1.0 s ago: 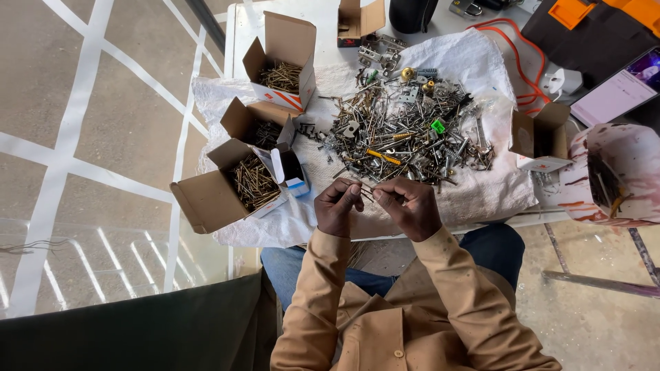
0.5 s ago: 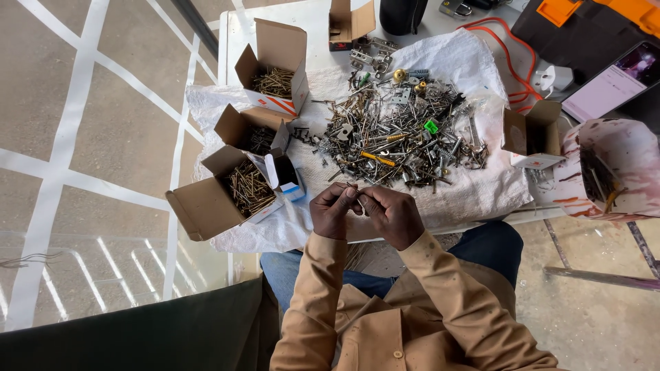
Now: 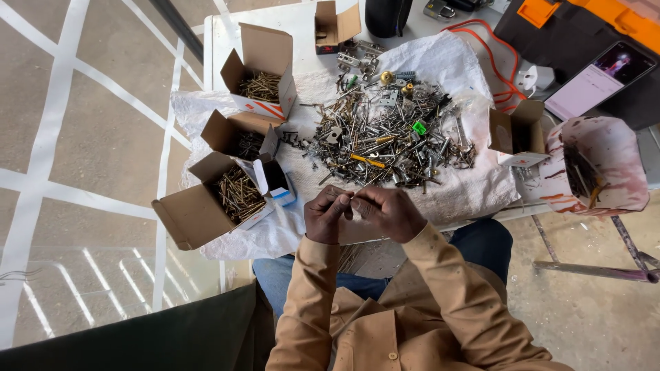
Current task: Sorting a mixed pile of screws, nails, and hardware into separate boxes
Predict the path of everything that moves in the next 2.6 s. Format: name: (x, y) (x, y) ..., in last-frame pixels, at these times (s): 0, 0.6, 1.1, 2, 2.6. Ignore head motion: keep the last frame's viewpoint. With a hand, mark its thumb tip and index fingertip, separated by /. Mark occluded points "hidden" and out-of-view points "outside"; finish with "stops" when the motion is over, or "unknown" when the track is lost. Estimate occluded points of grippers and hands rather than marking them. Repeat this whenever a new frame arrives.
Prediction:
single thin nail: hidden hidden (373, 152) (342, 183) (350, 196)
left hand: (347, 197)/(348, 209) (342, 194)/(343, 204) (341, 194)/(343, 203) (341, 192)/(343, 192) (343, 196)/(341, 198)
right hand: (354, 196)/(353, 203) (353, 143)/(362, 141) (365, 152)/(362, 149) (347, 186)/(347, 186) (345, 205)/(346, 205)

